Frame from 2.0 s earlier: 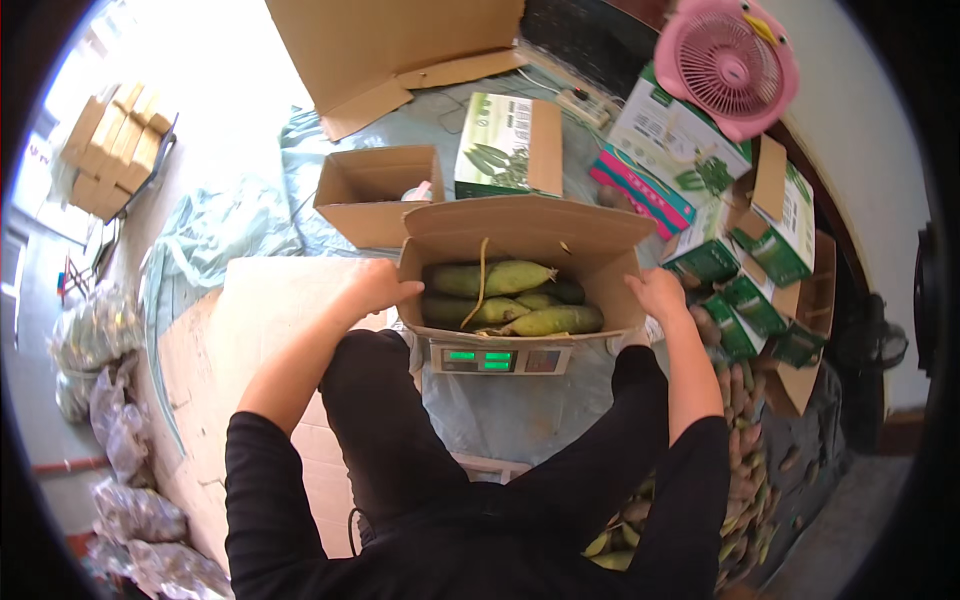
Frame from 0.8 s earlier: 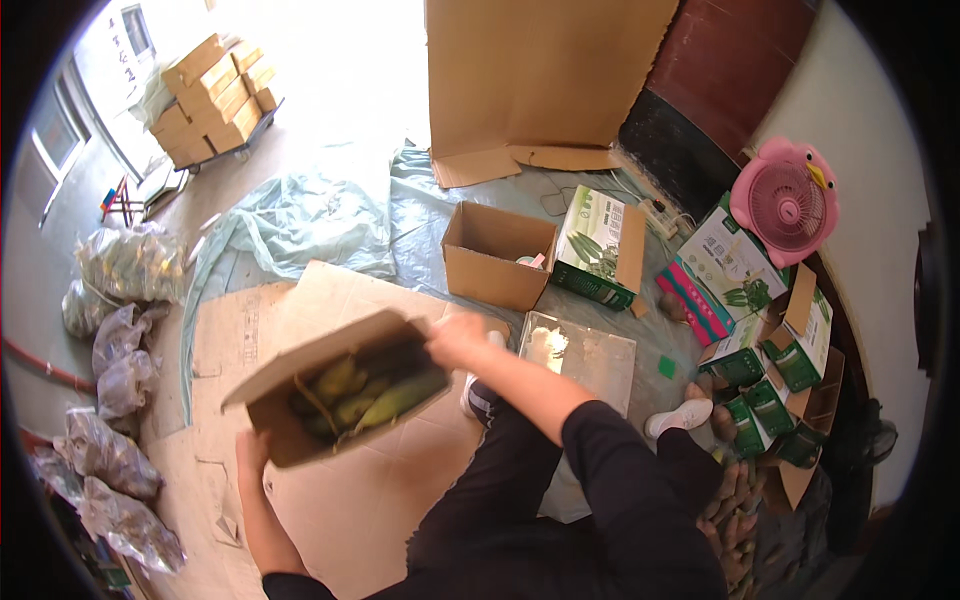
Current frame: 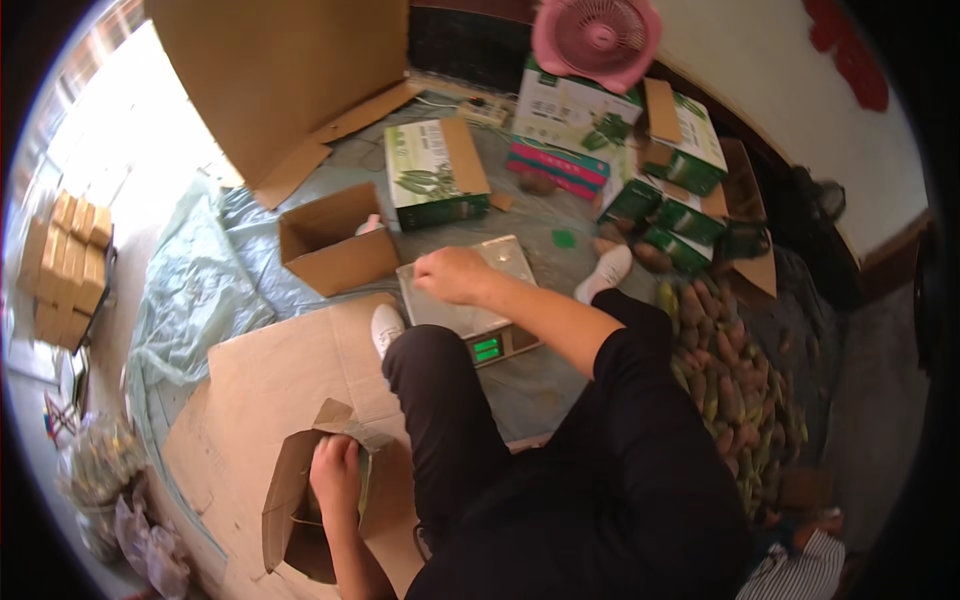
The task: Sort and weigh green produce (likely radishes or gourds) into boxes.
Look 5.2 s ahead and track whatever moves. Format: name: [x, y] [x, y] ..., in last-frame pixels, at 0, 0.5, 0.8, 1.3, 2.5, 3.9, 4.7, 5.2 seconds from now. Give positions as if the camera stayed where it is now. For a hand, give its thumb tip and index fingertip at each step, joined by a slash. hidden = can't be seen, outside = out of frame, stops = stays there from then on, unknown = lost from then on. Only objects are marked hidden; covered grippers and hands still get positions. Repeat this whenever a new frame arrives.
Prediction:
cardboard box full of green radishes: [318, 502] [322, 484] [319, 481] [328, 520] hidden hidden hidden hidden
green and white carton with yellow rope handles: [682, 138] [682, 138] [682, 138] [682, 138] [682, 138] [698, 153] [671, 207] [573, 269]
left hand: [353, 446]/[346, 443] [376, 431]/[356, 417] [373, 439]/[358, 420] [381, 476]/[370, 456] [450, 323]/[444, 314] [449, 314]/[445, 304] [481, 327]/[483, 297] [482, 325]/[486, 320]
right hand: [419, 285]/[423, 282] [581, 308]/[584, 306] [578, 302]/[579, 301] [580, 309]/[583, 308] [635, 240]/[634, 231] [697, 158]/[691, 167] [726, 253]/[724, 263] [686, 266]/[677, 271]

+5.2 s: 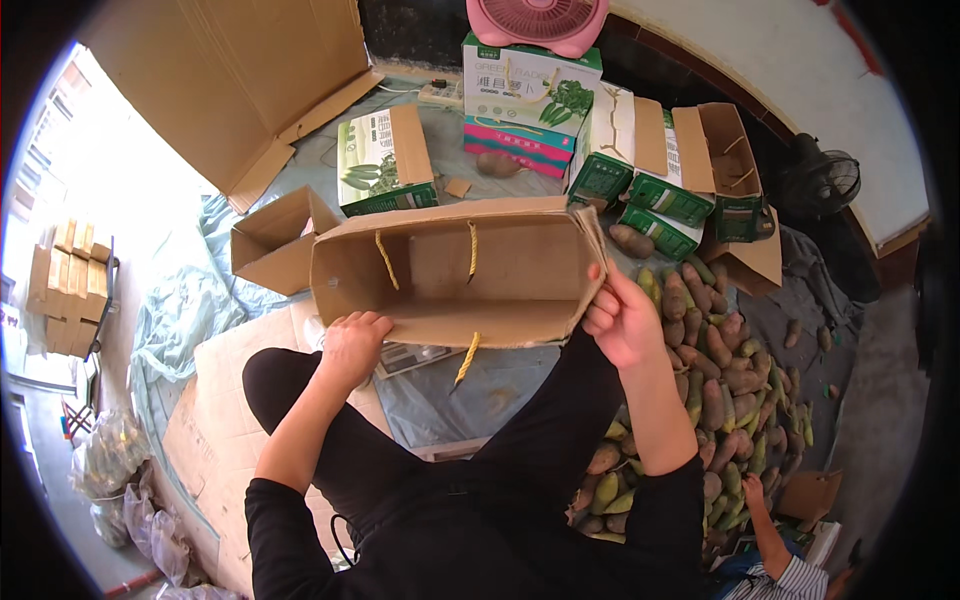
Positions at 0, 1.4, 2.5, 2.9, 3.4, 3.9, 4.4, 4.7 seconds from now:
green and white carton with yellow rope handles: [458, 274] [432, 279] [421, 277] [421, 280] [423, 276] [421, 277] [413, 275] [421, 276]
tapered green radish: hidden hidden [642, 388] [613, 357] stops
long green radish: hidden hidden [699, 457] [699, 457] [699, 457] [681, 456] [683, 441] [686, 366]
left hand: [379, 333]/[386, 328] [376, 342]/[380, 325] [363, 318]/[369, 309] [359, 320]/[365, 311] [358, 321]/[363, 312] [357, 324]/[364, 315] [365, 330]/[369, 320] [377, 330]/[381, 323]
right hand: [613, 265]/[596, 274] [468, 326]/[468, 301] [572, 435]/[571, 432] [641, 429]/[643, 427] [672, 432]/[685, 426] [658, 426]/[658, 428] [682, 420]/[677, 424] [707, 363]/[696, 369]

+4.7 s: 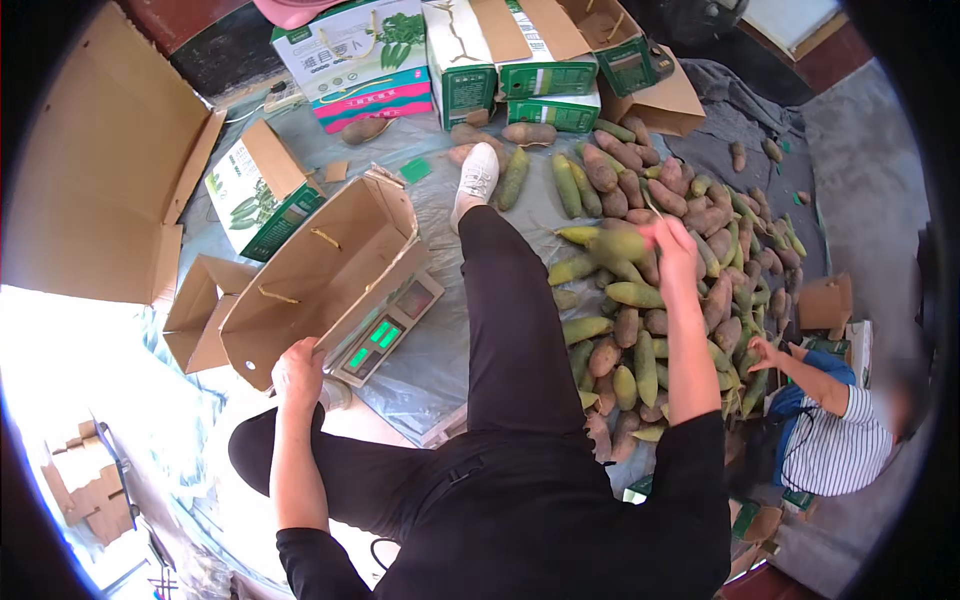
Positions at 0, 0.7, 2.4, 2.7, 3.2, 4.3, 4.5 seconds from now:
long green radish: [618, 247] hidden hidden hidden [355, 273] stops
slim green radish: hidden [689, 346] [658, 349] [655, 343] [631, 228] hidden hidden
right hand: [657, 222]/[648, 233] [245, 262]/[257, 278] [696, 330]/[692, 331] [697, 319]/[695, 321] [662, 236]/[660, 220] [500, 221]/[495, 208] [612, 266]/[612, 260]

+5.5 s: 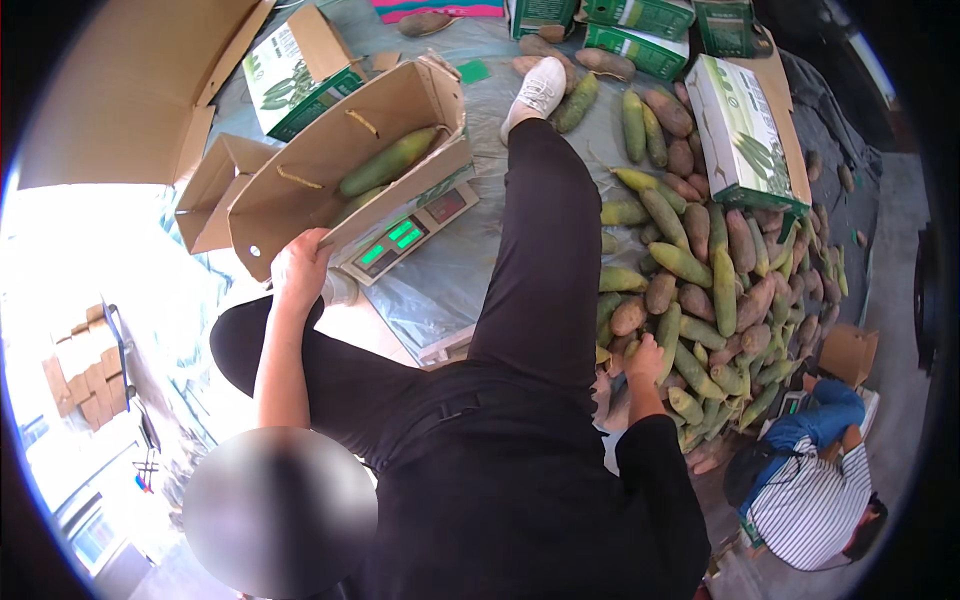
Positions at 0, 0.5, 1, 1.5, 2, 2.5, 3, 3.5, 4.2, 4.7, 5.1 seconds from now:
green and white carton with yellow rope handles: [357, 172] [349, 174] [347, 174] [321, 191] [358, 173] [382, 171] [361, 176] [353, 167] [348, 167] [346, 173] [355, 167]
plump yellow-green radish: [636, 354] [652, 357] [693, 245] [372, 106] [364, 156] hidden hidden hidden hidden hidden hidden
large pale green radish: [667, 336] [667, 336] [667, 336] [667, 336] [667, 336] [663, 343] [654, 333] [676, 317] [711, 192] [432, 66] [361, 186]
right hand: [633, 350]/[643, 341] [646, 359]/[664, 347] [707, 266]/[730, 251] [380, 127]/[404, 71] [620, 163]/[631, 149] [670, 366]/[670, 368] [666, 360]/[664, 369] [687, 323]/[697, 338] [737, 215]/[761, 204] [415, 79]/[429, 37] [481, 111]/[488, 96]

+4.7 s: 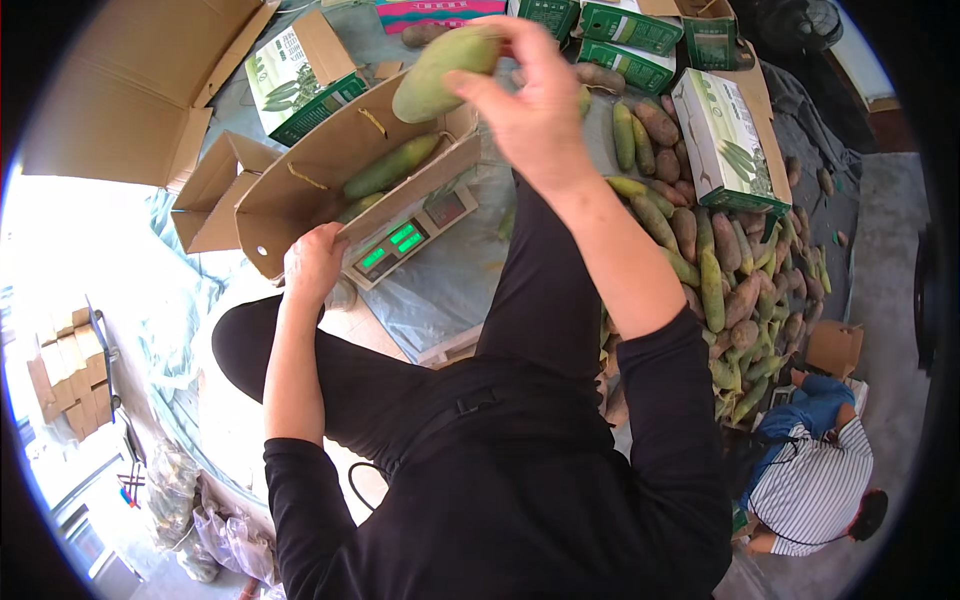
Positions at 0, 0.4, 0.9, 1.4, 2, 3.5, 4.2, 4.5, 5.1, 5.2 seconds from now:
green and white carton with yellow rope handles: [357, 172] [401, 164] [438, 174] [431, 178] [396, 167] [302, 192] [416, 145] stops
large pale green radish: [447, 72] [369, 185] stops
thick green radish: [585, 351] [585, 351] [585, 351] [586, 348] hidden [297, 173] [441, 130] stops
left hand: [344, 243]/[343, 232] [336, 245]/[336, 232] [331, 244]/[332, 229] [330, 240]/[328, 221] [318, 225]/[319, 218] [317, 233]/[318, 228] [325, 230]/[325, 232] [337, 224]/[346, 239] unknown
right hand: [457, 75]/[474, 39] [503, 111]/[509, 98] [632, 287]/[636, 281] [589, 364]/[599, 342] [586, 343]/[583, 335] [369, 145]/[344, 128] [563, 176]/[580, 192] [574, 263]/[581, 272] [559, 289]/[557, 287] [564, 296]/[564, 295]

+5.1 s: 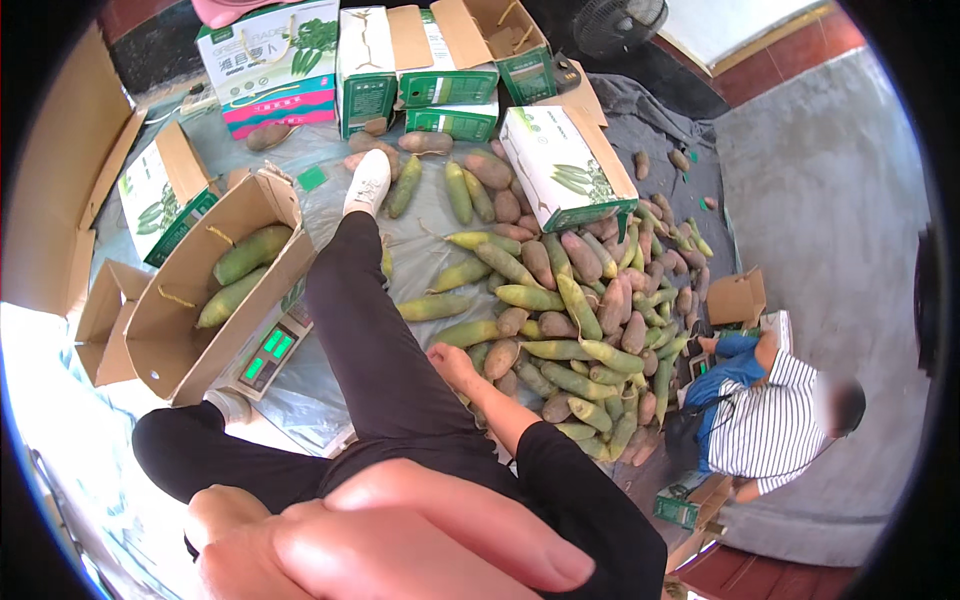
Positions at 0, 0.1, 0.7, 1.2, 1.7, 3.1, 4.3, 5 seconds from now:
right hand: [432, 356]/[431, 354] [439, 360]/[440, 360] [437, 360]/[435, 358] [438, 361]/[437, 359] [434, 362]/[436, 361] [439, 365]/[438, 366] [527, 331]/[528, 330] [565, 340]/[570, 340]

